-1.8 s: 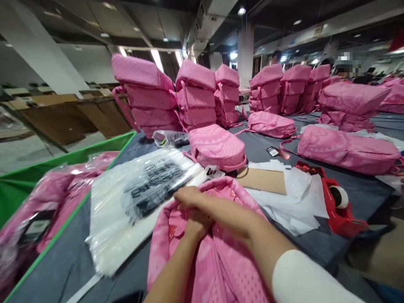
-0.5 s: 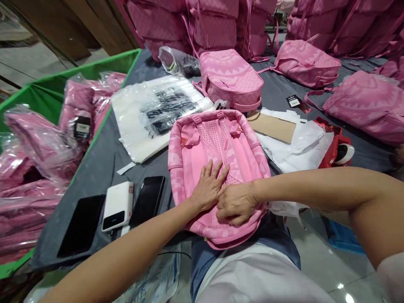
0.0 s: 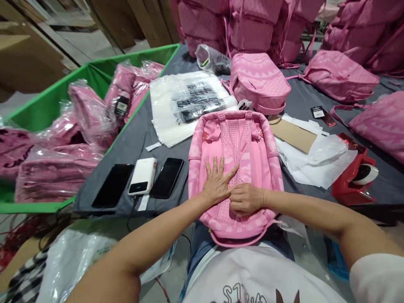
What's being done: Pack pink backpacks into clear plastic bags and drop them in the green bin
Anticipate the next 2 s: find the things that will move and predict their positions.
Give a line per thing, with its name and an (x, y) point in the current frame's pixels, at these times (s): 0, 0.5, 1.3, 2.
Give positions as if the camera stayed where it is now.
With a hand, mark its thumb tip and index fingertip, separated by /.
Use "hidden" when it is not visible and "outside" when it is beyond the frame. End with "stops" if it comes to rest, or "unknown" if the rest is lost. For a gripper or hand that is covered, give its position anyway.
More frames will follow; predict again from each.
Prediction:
pink backpack: (235, 175) (243, 182) (238, 168) (239, 171)
left hand: (238, 185)/(237, 164) (246, 150)/(239, 131) (239, 154)/(234, 130) (244, 151)/(237, 137)
right hand: (231, 211)/(234, 208) (249, 140)/(248, 137) (192, 127)/(194, 125) unknown

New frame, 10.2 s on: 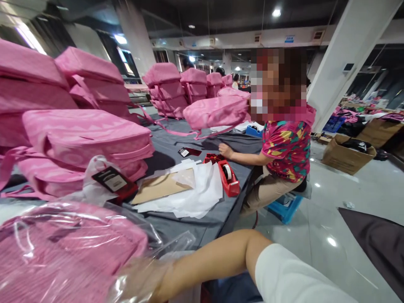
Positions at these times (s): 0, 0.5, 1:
pink backpack: hidden (76, 261) outside
clear plastic bag: hidden (91, 261) outside

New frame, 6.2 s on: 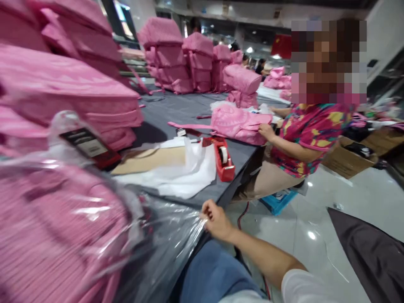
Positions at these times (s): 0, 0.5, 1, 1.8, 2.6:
pink backpack: (57, 236) outside outside outside outside
clear plastic bag: (82, 237) outside outside outside outside
right hand: (202, 214)/(206, 212) (204, 211)/(206, 204) (175, 216)/(192, 215) (182, 207)/(192, 204) (164, 195)/(168, 200)

